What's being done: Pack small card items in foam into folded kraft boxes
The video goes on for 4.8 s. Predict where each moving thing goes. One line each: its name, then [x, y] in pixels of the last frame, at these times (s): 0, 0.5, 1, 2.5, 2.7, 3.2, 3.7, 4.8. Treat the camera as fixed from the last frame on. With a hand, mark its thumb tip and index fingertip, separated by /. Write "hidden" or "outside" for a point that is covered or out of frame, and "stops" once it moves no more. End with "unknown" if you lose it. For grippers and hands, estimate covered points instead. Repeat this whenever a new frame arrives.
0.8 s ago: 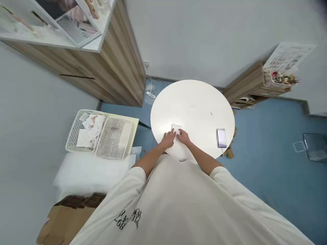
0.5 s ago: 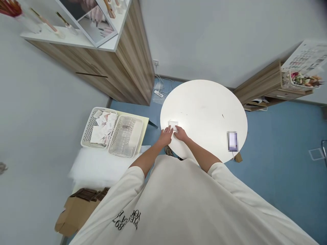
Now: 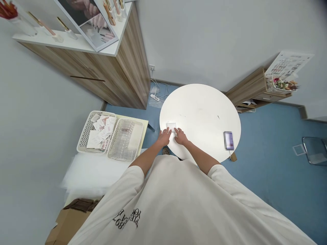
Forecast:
brown kraft mailer box: [69, 225] [69, 225] [69, 225] [69, 225] [69, 225] [86, 225] [75, 234] [74, 235]
left hand: [168, 140]/[172, 131] [173, 143]/[175, 134] [185, 173]/[183, 163] outside/[97, 244] outside/[97, 244] outside outside outside
right hand: [176, 138]/[175, 129] [185, 144]/[184, 137] [192, 170]/[190, 162] [104, 244]/[99, 237] [103, 244]/[97, 234] [106, 231]/[104, 215] [102, 232]/[100, 223] outside

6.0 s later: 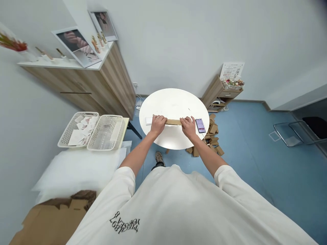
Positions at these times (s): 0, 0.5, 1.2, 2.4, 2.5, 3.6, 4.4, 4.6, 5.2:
brown kraft mailer box: [173, 122] [168, 114] [170, 119] stops
left hand: [163, 121]/[167, 121] [163, 121]/[166, 122] [165, 133]/[166, 127] [170, 127]/[170, 125] [170, 127]/[170, 124] [168, 126]/[169, 121] [162, 126]/[163, 122] [165, 126]/[166, 119] [166, 128]/[167, 125]
right hand: [184, 125]/[180, 118] [179, 124]/[177, 119] [178, 131]/[178, 126] [177, 116]/[177, 116] [177, 115]/[176, 116] [175, 126]/[174, 118] stops

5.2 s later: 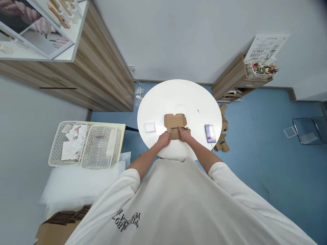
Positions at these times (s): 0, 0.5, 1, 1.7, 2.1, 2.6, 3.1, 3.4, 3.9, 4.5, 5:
left hand: [169, 140]/[171, 134] [168, 139]/[168, 136] [169, 139]/[171, 130] [169, 139]/[172, 129] [169, 139]/[172, 129] [169, 139]/[172, 130] [169, 139]/[172, 129] [169, 139]/[172, 129] [169, 139]/[172, 130] [150, 128]/[143, 127] [154, 128]/[153, 128]
right hand: [181, 139]/[179, 126] [180, 139]/[179, 127] [179, 139]/[179, 127] [187, 141]/[192, 132] [188, 136]/[189, 131] [181, 134]/[182, 133] [180, 137]/[182, 135] [180, 138]/[181, 135] [181, 139]/[180, 128] stops

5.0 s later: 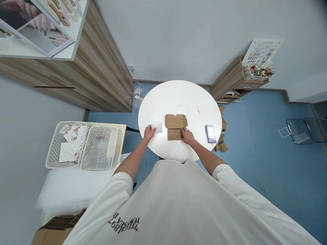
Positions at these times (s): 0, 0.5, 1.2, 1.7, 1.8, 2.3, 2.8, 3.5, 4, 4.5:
white foam-wrapped packet: [156, 127] [178, 134] [179, 133] [178, 133] [178, 133] [178, 133] [178, 133] hidden hidden hidden
left hand: [156, 128]/[155, 128] [175, 136]/[178, 131] [176, 141]/[180, 135] [168, 126]/[165, 124] [170, 126]/[168, 124] [166, 119]/[168, 124] [163, 116]/[168, 122] [166, 140]/[167, 135] [166, 142]/[165, 131] [164, 132]/[165, 128]
right hand: [183, 139]/[181, 129] [183, 138]/[181, 129] [183, 140]/[181, 130] [186, 126]/[187, 124] [186, 125]/[185, 124] [190, 121]/[185, 125] [192, 120]/[183, 123] [181, 142]/[180, 137] [181, 142]/[182, 133] [182, 135]/[182, 129]

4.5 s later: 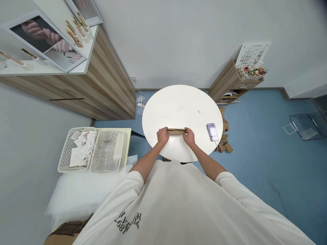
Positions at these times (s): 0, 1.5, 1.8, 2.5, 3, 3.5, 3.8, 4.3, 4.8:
brown kraft mailer box: [176, 131] [176, 130] [176, 131] [175, 131] [174, 130] [172, 136] [173, 136] [190, 132] [224, 136]
left hand: [168, 132]/[168, 129] [168, 138]/[168, 128] [168, 133]/[170, 128] [166, 139]/[168, 130] [169, 135]/[164, 125] [166, 145]/[162, 136] [168, 143]/[168, 139] [182, 140]/[182, 133] [216, 143]/[216, 135]
right hand: [185, 133]/[184, 128] [181, 137]/[184, 128] [185, 133]/[183, 128] [184, 136]/[183, 130] [182, 131]/[184, 127] [180, 141]/[182, 137] [179, 142]/[179, 140] [196, 139]/[195, 136] [231, 143]/[230, 139]

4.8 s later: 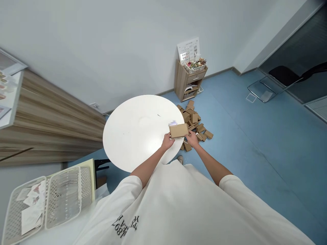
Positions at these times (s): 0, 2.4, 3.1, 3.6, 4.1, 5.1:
small clear plastic case: hidden hidden hidden hidden [71, 209] [82, 183]
left hand: [174, 140]/[173, 132] [125, 165]/[122, 158] [97, 195]/[95, 189] [67, 223]/[65, 212] [65, 224]/[66, 211] [76, 188]/[78, 183]

